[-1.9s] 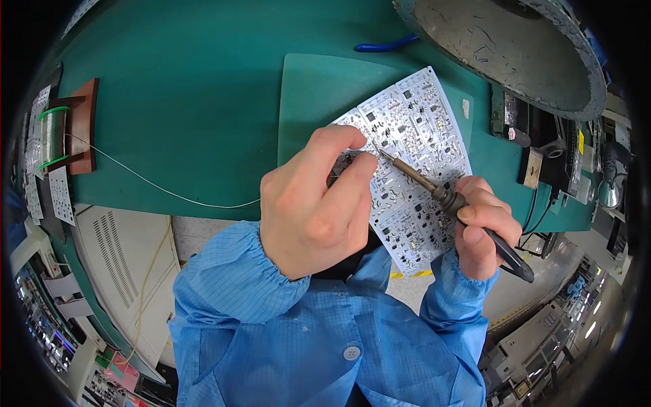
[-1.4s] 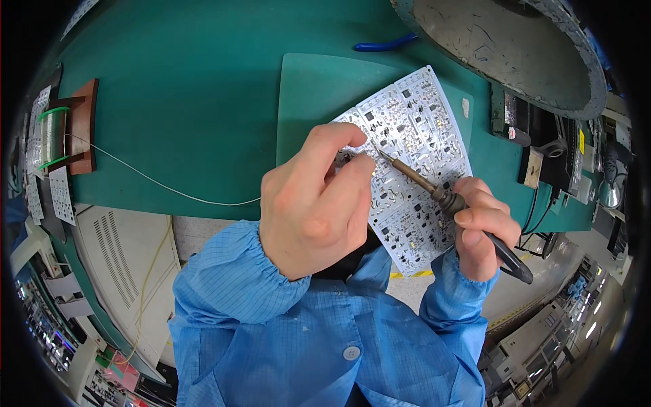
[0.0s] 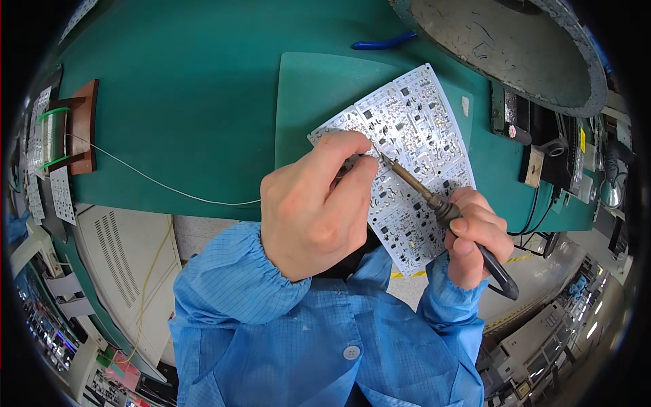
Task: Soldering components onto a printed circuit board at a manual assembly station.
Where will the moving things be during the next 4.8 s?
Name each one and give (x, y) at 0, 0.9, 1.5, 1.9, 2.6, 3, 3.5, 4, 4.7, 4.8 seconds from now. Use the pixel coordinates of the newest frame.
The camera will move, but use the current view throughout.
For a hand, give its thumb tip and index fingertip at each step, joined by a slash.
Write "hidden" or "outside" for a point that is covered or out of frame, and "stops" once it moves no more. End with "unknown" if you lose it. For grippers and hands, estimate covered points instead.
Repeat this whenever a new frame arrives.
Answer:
black-handled soldering iron: (447, 214) (471, 200) (485, 216) (454, 233) (448, 228) (447, 223) (447, 220) (448, 216) stops
thin solder wire: (168, 187) (154, 191) stops
left hand: (358, 178)/(367, 166) (368, 140)/(361, 111) (375, 140)/(368, 127) (370, 143)/(365, 132) (372, 144)/(374, 132) stops
right hand: (459, 249)/(456, 226) (420, 218)/(467, 207) (443, 246)/(485, 225) (455, 265)/(460, 241) (449, 262)/(454, 238) (452, 259)/(452, 234) (455, 257)/(452, 230) (457, 253)/(455, 226) stops

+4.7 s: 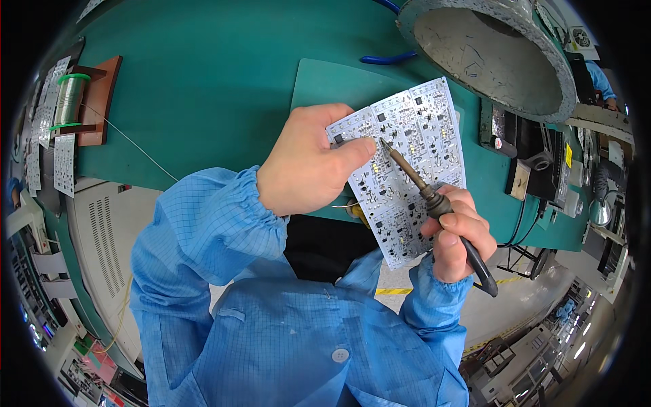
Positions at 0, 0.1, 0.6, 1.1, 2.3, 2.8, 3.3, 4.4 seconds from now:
black-handled soldering iron: (438, 207) (438, 206) (441, 206) (459, 225) (479, 240) (479, 240) (479, 240) (525, 182)
white circuit board panel: (405, 169) (405, 169) (407, 169) (420, 174) (430, 180) (430, 180) (428, 179) (449, 223)
right hand: (448, 239)/(443, 217) (448, 239)/(444, 217) (452, 239)/(448, 218) (470, 261)/(468, 238) (491, 277)/(488, 255) (490, 278)/(489, 254) (489, 278)/(489, 254) (481, 203)/(515, 187)

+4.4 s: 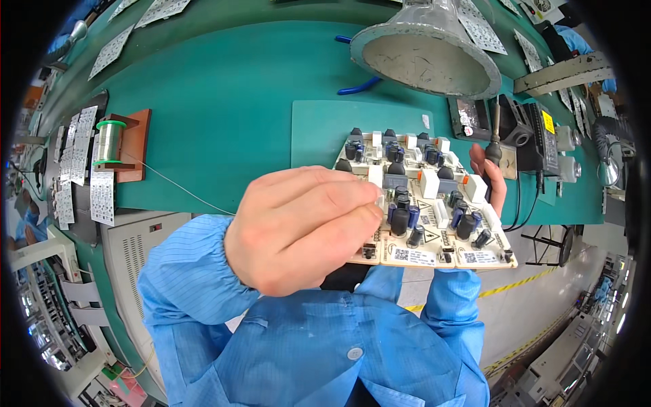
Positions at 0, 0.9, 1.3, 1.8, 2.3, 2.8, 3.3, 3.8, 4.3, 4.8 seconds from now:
black-handled soldering iron: (493, 154) (484, 169) (494, 173) (503, 187) (504, 195) (493, 208) (497, 227) (496, 228) (498, 209) (508, 202)
white circuit board panel: (417, 198) (406, 216) (405, 208) (399, 203) (391, 197) (375, 198) (381, 210) (379, 201) (372, 192) (384, 188)
left hand: (358, 219)/(361, 205) (332, 229)/(354, 216) (327, 200)/(347, 193) (310, 182)/(338, 169) (306, 171)/(322, 151) (306, 178)/(299, 143) (315, 186)/(316, 153) (307, 178)/(306, 151) (310, 177)/(304, 132) (330, 185)/(310, 124)
right hand: (458, 184)/(485, 162) (449, 180)/(467, 177) (457, 182)/(475, 181) (464, 192)/(481, 190) (461, 199)/(477, 196) (442, 206)/(464, 211) (448, 240)/(471, 222) (448, 238)/(482, 217) (440, 213)/(477, 222) (457, 204)/(490, 212)

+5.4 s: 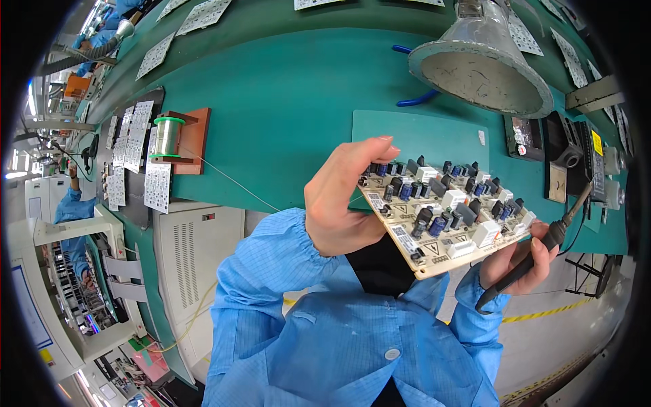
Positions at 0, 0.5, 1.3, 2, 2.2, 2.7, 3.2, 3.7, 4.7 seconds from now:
black-handled soldering iron: (554, 234) (565, 248) (510, 188) (490, 162) (489, 160) (486, 152) (490, 154) (472, 179) (494, 193)
white circuit board panel: (446, 212) (468, 234) (440, 192) stops
thin solder wire: (239, 185) (239, 185) (239, 185) (281, 146) (282, 147) (285, 143) (284, 143) (285, 143) (251, 156)
left hand: (410, 202)/(385, 138) (434, 213)/(422, 164) (362, 197)/(361, 187) (406, 159)/(402, 155) (407, 158)/(404, 155) (408, 155)/(405, 153) (406, 153)/(405, 153) (406, 155)/(405, 155) (400, 144)/(397, 142)
right hand: (514, 229)/(539, 239) (529, 245)/(543, 256) (515, 230)/(513, 193) (507, 176)/(501, 160) (505, 173)/(498, 158) (508, 161)/(494, 147) (511, 161)/(498, 147) (480, 195)/(482, 182) (478, 224)/(493, 198)

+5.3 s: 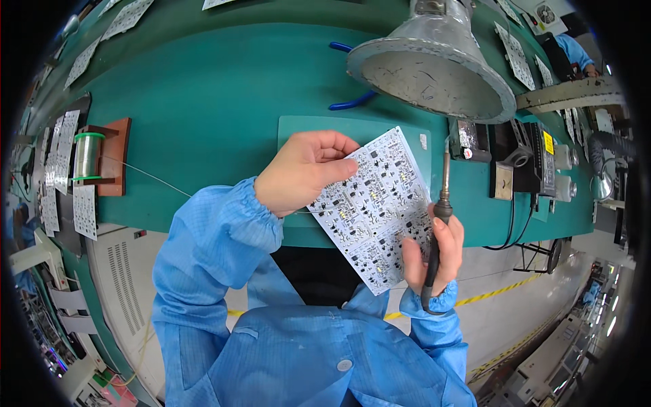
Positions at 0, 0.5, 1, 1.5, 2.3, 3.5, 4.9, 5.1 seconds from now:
black-handled soldering iron: (442, 212) (417, 213) (410, 212) (405, 217) (473, 206) (409, 216) (510, 270) (504, 272)
white circuit board panel: (376, 208) (375, 205) (373, 205) (372, 205) (375, 205) (372, 206) (428, 231) (422, 228)
left hand: (357, 166)/(362, 157) (358, 166)/(366, 158) (359, 167)/(366, 158) (359, 169)/(365, 158) (356, 168)/(362, 160) (358, 168)/(360, 162) (357, 196)/(384, 176) (354, 195)/(380, 176)
right hand: (414, 240)/(438, 218) (414, 244)/(421, 224) (406, 242)/(410, 221) (398, 245)/(406, 231) (459, 236)/(474, 210) (417, 243)/(422, 219) (474, 287)/(498, 271) (468, 290)/(490, 256)

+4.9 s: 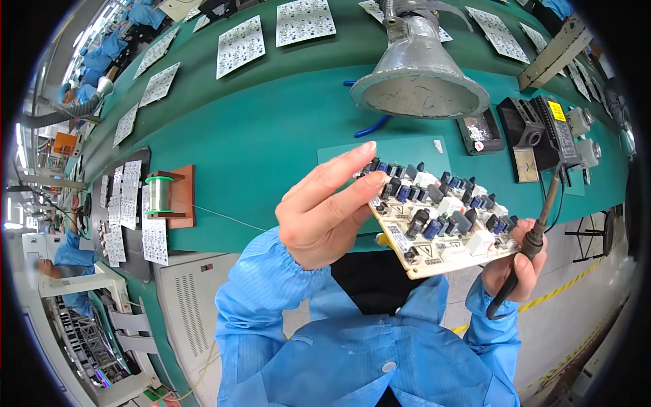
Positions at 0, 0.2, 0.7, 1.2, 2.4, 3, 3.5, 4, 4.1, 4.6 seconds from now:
black-handled soldering iron: (533, 242) (533, 248) (516, 232) (473, 211) hidden (462, 210) (462, 206) (462, 202) (462, 202) (477, 227)
white circuit board panel: (442, 219) (439, 218) (412, 229) (180, 110) (180, 95) (182, 86) (176, 89) stops
white circuit board panel: (240, 46) (240, 46) (240, 46) (240, 46) (240, 46) (240, 46) (237, 44) (215, 31) (214, 25) (401, 226)
left hand: (373, 198)/(380, 175) (371, 198)/(376, 175) (335, 201)/(331, 194) (141, 125)/(137, 128) (209, 98)/(182, 101) (205, 93)/(180, 94) (257, 51)/(223, 58) (230, 56)/(194, 58) (211, 74)/(189, 62) (364, 294)/(380, 211)
right hand: (503, 267)/(520, 245) (502, 273)/(516, 235) (496, 245)/(512, 236) (451, 236)/(470, 220) unknown

